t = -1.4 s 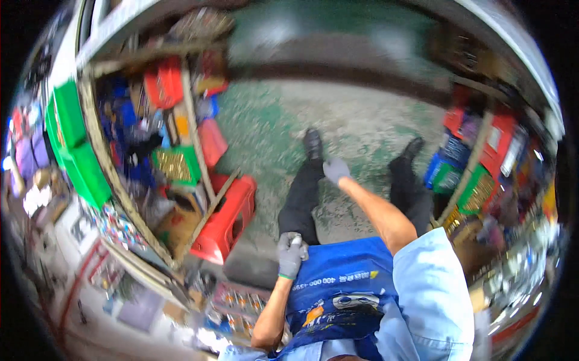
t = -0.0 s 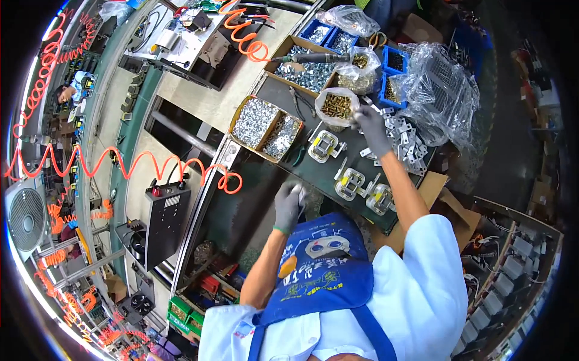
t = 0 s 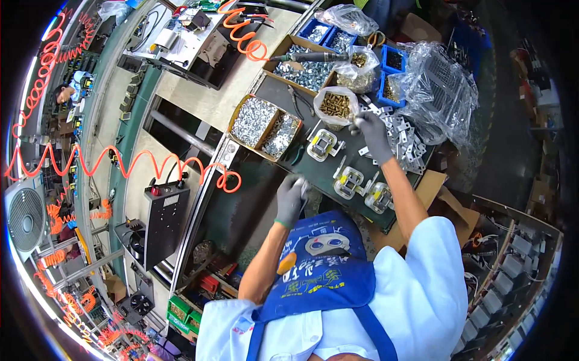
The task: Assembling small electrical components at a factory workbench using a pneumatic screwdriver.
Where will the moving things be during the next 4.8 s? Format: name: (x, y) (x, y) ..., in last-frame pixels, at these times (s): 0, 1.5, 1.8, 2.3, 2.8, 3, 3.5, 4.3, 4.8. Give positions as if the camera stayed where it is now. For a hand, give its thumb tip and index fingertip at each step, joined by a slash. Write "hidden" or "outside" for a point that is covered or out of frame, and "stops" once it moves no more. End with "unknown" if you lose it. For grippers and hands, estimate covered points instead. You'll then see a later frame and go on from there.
left hand: (300, 182)/(303, 182) (347, 173)/(346, 171) (356, 172)/(352, 170) (362, 179)/(358, 176) (361, 183)/(359, 179) (360, 183)/(360, 178) (359, 180)/(362, 177) (359, 188)/(371, 175) (322, 196)/(331, 184)
right hand: (355, 120)/(354, 118) (378, 190)/(381, 184) (388, 180)/(392, 177) (370, 186)/(372, 185) (370, 185)/(371, 187) (370, 185)/(369, 184) (371, 186)/(370, 183) (372, 180)/(371, 187) (369, 152)/(370, 148)

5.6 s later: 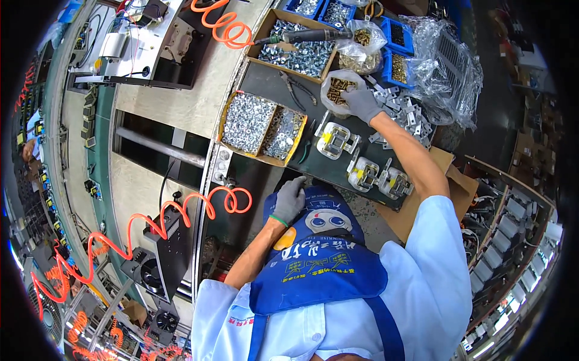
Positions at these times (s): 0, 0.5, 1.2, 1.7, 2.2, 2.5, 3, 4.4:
left hand: (302, 190)/(304, 178) (305, 179)/(309, 168) (318, 163)/(322, 152) (318, 140)/(326, 148) (315, 149)/(324, 155) (318, 135)/(331, 142) (318, 143)/(326, 153) (314, 156)/(320, 166)
right hand: (347, 99)/(345, 96) (344, 101)/(347, 101) (345, 100)/(346, 98) (350, 115)/(353, 112) (351, 98)/(353, 95) (353, 116)/(351, 110) (358, 107)/(358, 105) (346, 104)/(344, 98)

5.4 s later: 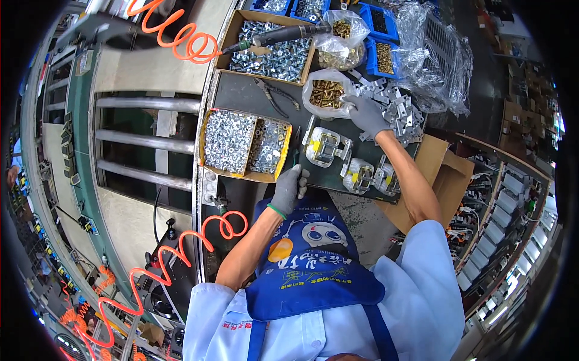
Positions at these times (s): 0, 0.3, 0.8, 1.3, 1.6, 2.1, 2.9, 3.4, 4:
plastic bag of brass bolts: (327, 94) (327, 94) (330, 99) (329, 98) (328, 95) (327, 97) (326, 97) (324, 100) (330, 106)
left hand: (297, 166)/(306, 175) (299, 166)/(307, 175) (298, 165)/(306, 173) (300, 164)/(308, 172) (296, 166)/(305, 175) (296, 171)/(303, 179) (282, 186)/(291, 193) (298, 196)/(307, 201) (309, 216)/(311, 210)
right hand: (351, 108)/(345, 102) (348, 114)/(342, 111) (348, 124)/(343, 121) (332, 117)/(333, 116) (334, 119)/(329, 114) (336, 129)/(328, 124) (334, 79)/(336, 71) (334, 82)/(330, 76) (353, 100)/(350, 91)

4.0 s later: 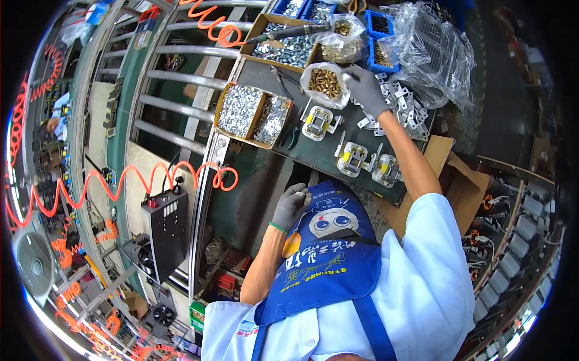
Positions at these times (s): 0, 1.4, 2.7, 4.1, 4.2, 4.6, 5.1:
small transformer with metal tabs: (385, 170) (385, 170) (385, 170) (385, 170) (385, 170) (393, 175) (354, 215)
left hand: (300, 189)/(304, 185) (264, 265)/(264, 263) (304, 251)/(308, 251) (234, 262)/(236, 259) (234, 263)/(237, 260) (226, 256)/(228, 253) (221, 244)/(224, 242)
right hand: (344, 78)/(344, 73) (288, 229)/(290, 226) (292, 224)/(292, 220) (402, 186)/(412, 188) (403, 176)/(404, 176) (410, 172)/(406, 167) (362, 209)/(361, 202)

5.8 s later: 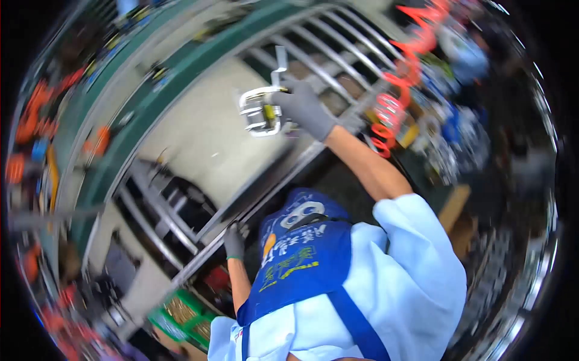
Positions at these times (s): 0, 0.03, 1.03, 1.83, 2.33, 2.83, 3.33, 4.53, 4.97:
small transformer with metal tabs: (262, 111) (251, 112) (257, 130) (247, 137) stops
left hand: (236, 223)/(240, 219) (234, 226)/(237, 222) (250, 263)/(250, 259) (186, 306)/(182, 304) (187, 303)/(187, 300) (196, 304)/(190, 304) (176, 313)/(178, 323) (188, 305)/(186, 304) (187, 305)/(186, 303)
right hand: (284, 100)/(285, 100) (265, 101)/(268, 102) (244, 111)/(247, 114) (161, 159)/(167, 155) (150, 290)/(152, 286) (175, 322)/(174, 320) (166, 322)/(166, 322) (156, 334)/(157, 335) (152, 340)/(154, 340)

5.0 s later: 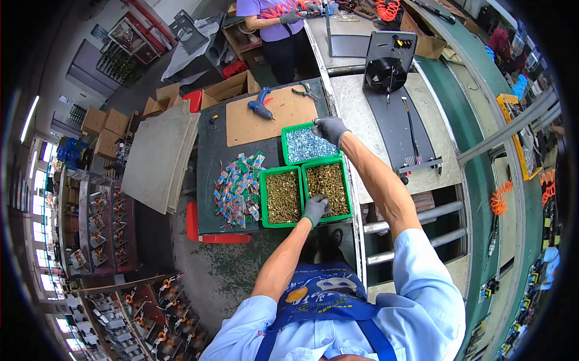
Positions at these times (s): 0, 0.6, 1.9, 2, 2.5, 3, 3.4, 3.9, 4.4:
left hand: (326, 199)/(328, 196) (313, 190)/(325, 194) (355, 291)/(357, 288) (362, 305)/(365, 304) (374, 297)/(376, 295) (364, 339)/(368, 337) (363, 334)/(368, 337) (370, 334)/(374, 333) (361, 350)/(361, 348)
right hand: (313, 117)/(311, 119) (345, 187)/(342, 195) (364, 356)/(361, 356) (369, 360)/(368, 360) (378, 355)/(378, 354) (363, 344)/(363, 343) outside outside outside

